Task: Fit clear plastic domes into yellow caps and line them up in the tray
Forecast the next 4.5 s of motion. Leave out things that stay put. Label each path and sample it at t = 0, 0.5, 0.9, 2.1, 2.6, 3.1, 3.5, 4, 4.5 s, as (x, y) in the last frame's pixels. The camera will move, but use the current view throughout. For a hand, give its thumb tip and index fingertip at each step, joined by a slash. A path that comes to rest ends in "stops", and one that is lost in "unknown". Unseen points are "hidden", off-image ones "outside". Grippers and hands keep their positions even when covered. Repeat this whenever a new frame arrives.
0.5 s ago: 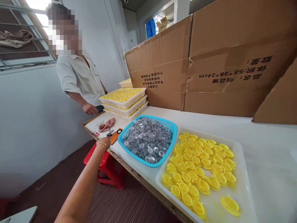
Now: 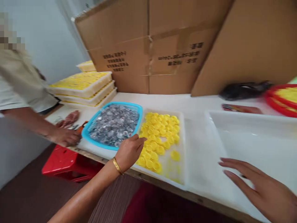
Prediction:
yellow plastic cap: (175, 155) (175, 155) (174, 156) (169, 152) (166, 153) (169, 153) stops
clear plastic dome: hidden hidden hidden hidden (126, 128) (149, 138) (162, 145) (163, 147) (160, 146)
left hand: (141, 142)/(147, 139) (160, 149)/(162, 149) (144, 134)/(146, 136) unknown
right hand: (227, 175)/(220, 167) (185, 160)/(181, 155) (179, 153)/(175, 155) (171, 159)/(167, 153) (167, 152)/(165, 146) (167, 154)/(163, 146) (168, 154)/(163, 146) (167, 155)/(164, 144) (167, 155)/(169, 147)

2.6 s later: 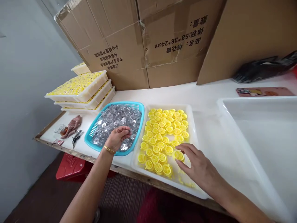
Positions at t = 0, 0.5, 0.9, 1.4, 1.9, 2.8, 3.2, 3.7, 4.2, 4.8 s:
yellow plastic cap: (179, 155) (182, 156) (182, 156) (183, 158) (183, 156) (188, 160) (188, 158) (188, 156) (187, 156) (185, 155)
clear plastic dome: (129, 132) (156, 142) (173, 149) (175, 150) (171, 150) (181, 158) (182, 158) (180, 159) (178, 159) (181, 153)
left hand: (131, 130)/(130, 129) (156, 141)/(157, 139) (175, 149)/(173, 142) (177, 152)/(174, 144) (172, 150)/(169, 145) (179, 164)/(188, 160) (180, 165)/(186, 162) (181, 166)/(189, 162) (178, 157)/(178, 152) (181, 152)/(180, 149)
right hand: (180, 155)/(176, 148) (180, 158)/(174, 149) (181, 158)/(174, 149) (180, 160)/(175, 147) (180, 159)/(181, 150) (184, 161)/(185, 155) (186, 160)/(187, 154) (189, 159)/(185, 151) (185, 159)/(187, 151) (188, 161)/(184, 150)

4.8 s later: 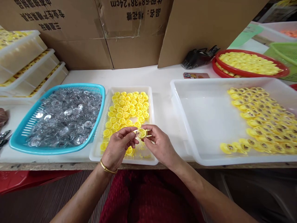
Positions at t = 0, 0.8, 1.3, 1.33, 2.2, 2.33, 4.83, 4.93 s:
yellow plastic cap: (142, 133) (138, 134) (138, 133) (138, 133) (139, 138) (139, 139) (254, 129) (253, 129)
clear plastic dome: (138, 133) (138, 133) (138, 133) (138, 133) (138, 137) (139, 139) hidden hidden
left hand: (137, 132)/(137, 129) (139, 132)/(138, 129) (139, 132)/(136, 130) (139, 133)/(136, 131) (141, 141)/(143, 133) (141, 142)/(143, 134) unknown
right hand: (144, 138)/(141, 129) (142, 138)/(139, 130) (139, 138)/(137, 131) (139, 138)/(137, 131) (141, 138)/(138, 134) (141, 138)/(138, 133) (231, 124)/(231, 124) (232, 126)/(231, 125)

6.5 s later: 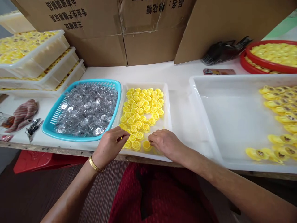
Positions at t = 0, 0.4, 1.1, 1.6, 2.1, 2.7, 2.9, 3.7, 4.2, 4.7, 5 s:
yellow plastic cap: (147, 145) (161, 131) (166, 127) (157, 133) (163, 129) (160, 130) (159, 134) (155, 133) (151, 136) (150, 137) (147, 137)
clear plastic dome: hidden hidden hidden hidden hidden hidden hidden hidden hidden (98, 112) (117, 117)
left hand: (128, 136)/(131, 139) (151, 150)/(150, 148) (151, 138)/(150, 140) (157, 131)/(158, 132) (156, 142)/(157, 143) (153, 135)/(154, 137) (154, 131)/(155, 131) (111, 116)/(112, 117) (103, 119)/(104, 116) (98, 112)/(102, 113) (115, 116)/(118, 118)
right hand: (152, 142)/(154, 145) (168, 132)/(168, 134) (173, 130)/(174, 133) (164, 135)/(165, 138) (172, 130)/(172, 133) (168, 131)/(169, 135) (163, 132)/(164, 136) (160, 133)/(162, 136) (157, 138)/(159, 140) (156, 139)/(158, 141) (153, 138)/(156, 142)

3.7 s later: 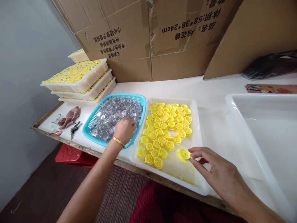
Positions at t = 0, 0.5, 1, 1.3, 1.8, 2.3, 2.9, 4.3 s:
yellow plastic cap: (183, 154) (178, 157) (178, 158) (174, 157) (189, 160) (189, 159) (186, 158) (186, 156)
clear plastic dome: hidden hidden (125, 123) (143, 130) (188, 159) (189, 158) (186, 158) (186, 155)
left hand: (136, 128)/(137, 129) (128, 129)/(129, 127) (125, 123)/(128, 124) (141, 129)/(144, 131) (184, 158)/(187, 152) (187, 162)/(183, 161) (191, 164)/(193, 155) (192, 160)/(192, 154)
right hand: (190, 157)/(191, 160) (186, 160)/(188, 164) (184, 161)/(186, 164) (181, 160)/(184, 166) (196, 164)/(199, 167) (196, 165)/(199, 168) (190, 162)/(195, 165) (191, 158)/(192, 151)

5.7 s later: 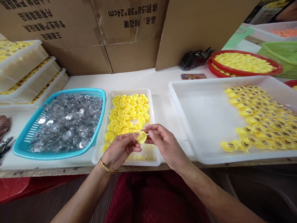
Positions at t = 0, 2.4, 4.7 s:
yellow plastic cap: (142, 137) (238, 119) hidden
right hand: (149, 130)/(146, 129) (239, 114)/(241, 112) (138, 138)/(138, 137)

